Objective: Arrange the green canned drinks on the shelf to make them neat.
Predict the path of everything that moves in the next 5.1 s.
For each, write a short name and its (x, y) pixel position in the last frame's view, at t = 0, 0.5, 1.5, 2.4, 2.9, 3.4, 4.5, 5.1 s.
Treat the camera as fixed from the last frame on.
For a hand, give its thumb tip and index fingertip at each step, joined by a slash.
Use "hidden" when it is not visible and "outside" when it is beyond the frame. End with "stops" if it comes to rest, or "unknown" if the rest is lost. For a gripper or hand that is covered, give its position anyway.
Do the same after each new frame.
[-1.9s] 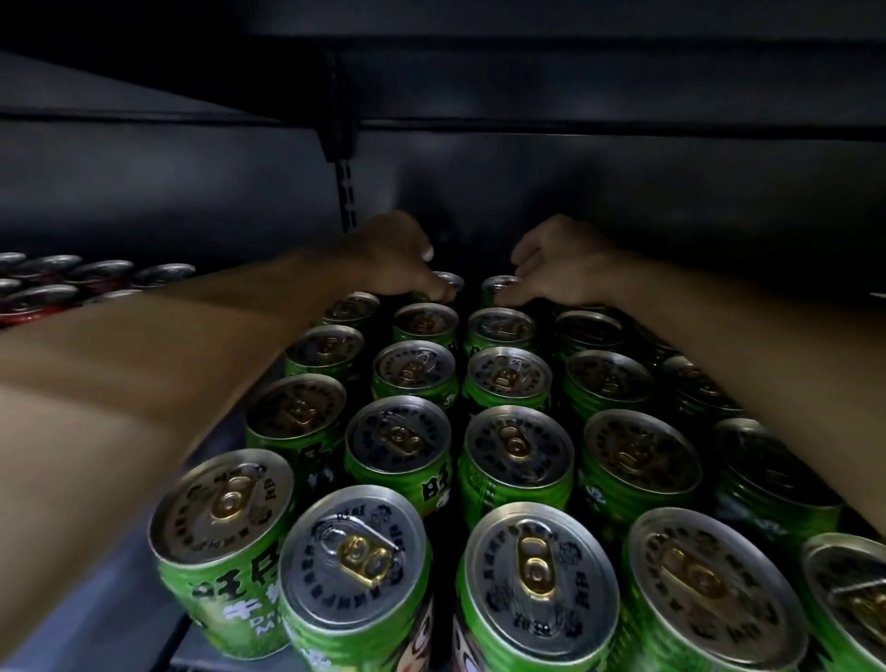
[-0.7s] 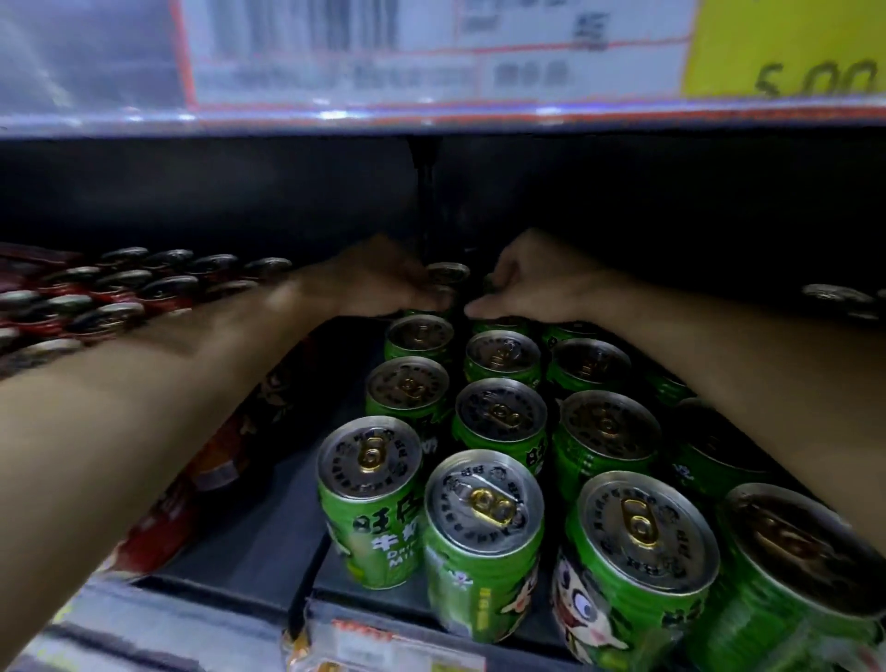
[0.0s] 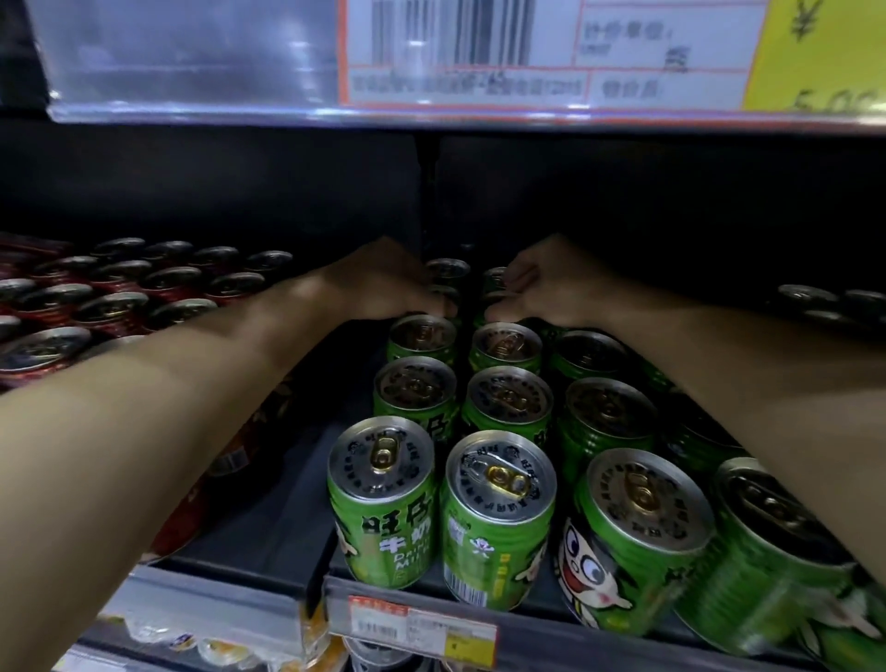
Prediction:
green cartoon-face drink can: (383, 502) (383, 502) (383, 502) (383, 502) (383, 502) (387, 498) (394, 493) (400, 490)
left hand: (456, 313)/(434, 312) (458, 258)/(421, 277) (467, 284)/(447, 287) (450, 301)/(438, 293) (425, 376)/(397, 364) (383, 503)/(385, 397) (394, 509)/(382, 382) (420, 518)/(384, 374)
right hand: (484, 319)/(503, 295) (498, 277)/(511, 257) (497, 295)/(509, 265) (505, 299)/(511, 287) (522, 401)/(543, 393) (463, 520)/(487, 411) (435, 507)/(511, 397) (461, 517)/(529, 401)

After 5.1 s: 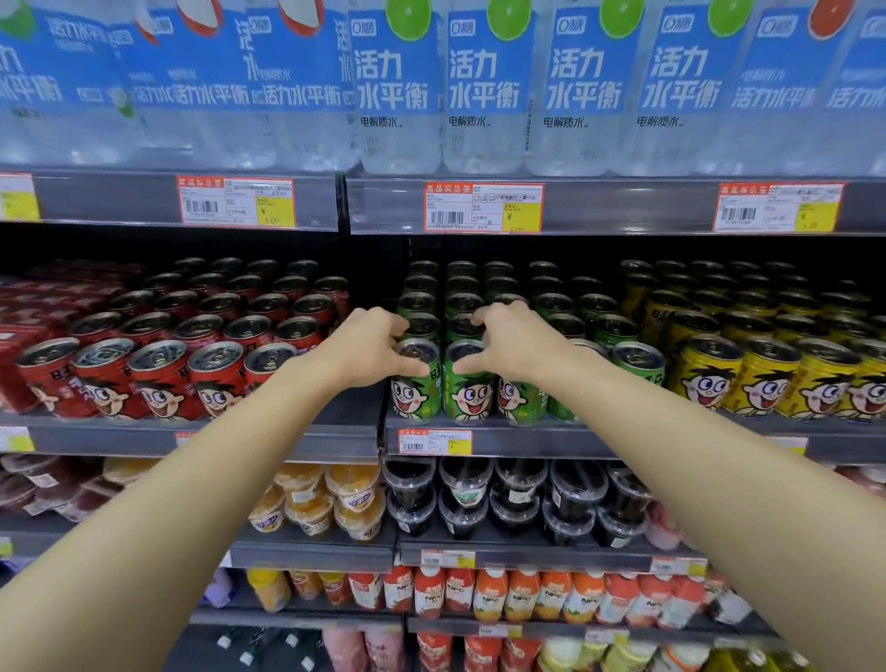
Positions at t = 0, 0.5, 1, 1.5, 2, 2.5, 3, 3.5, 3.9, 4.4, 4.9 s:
green cartoon-face drink can: (415, 381) (414, 380) (416, 382) (493, 393) stops
green cartoon-face drink can: (572, 387) (572, 387) (572, 387) (584, 382) stops
left hand: (433, 370)/(405, 319) (430, 373)/(409, 323) (432, 366)/(408, 314) (543, 372)/(526, 327) (540, 369)/(530, 324) (546, 372)/(524, 325) (551, 368)/(517, 326) (547, 372)/(519, 328) stops
right hand: (451, 369)/(476, 324) (453, 373)/(472, 323) (492, 325)/(505, 294) (565, 362)/(591, 333) (561, 363)/(585, 328) (570, 366)/(578, 321) (568, 360)/(583, 326) (556, 358)/(582, 318) (577, 377)/(564, 323) (563, 363)/(581, 322) (558, 363)/(583, 319)

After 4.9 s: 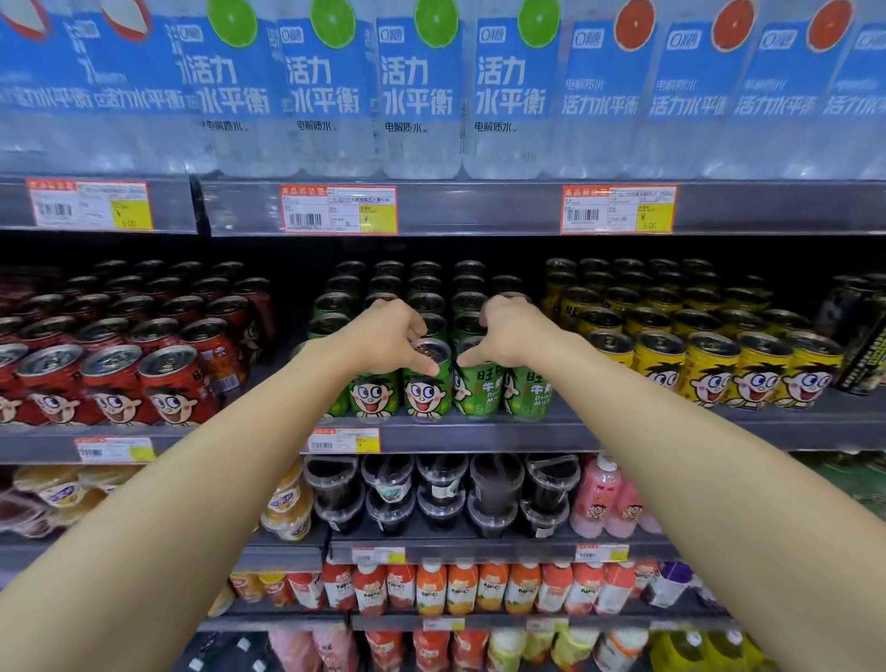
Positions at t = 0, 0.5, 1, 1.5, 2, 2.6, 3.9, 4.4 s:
left hand: (442, 371)/(422, 328) (439, 369)/(421, 326) (441, 368)/(419, 327) (442, 369)/(420, 327) (500, 365)/(484, 325) (493, 366)/(480, 322) (491, 371)/(477, 325) (492, 371)/(474, 327)
right hand: (453, 361)/(485, 317) (458, 365)/(481, 321) (469, 370)/(471, 326) (475, 370)/(469, 317) (511, 358)/(551, 341) (522, 362)/(538, 341) (521, 367)/(521, 328) (525, 367)/(520, 331)

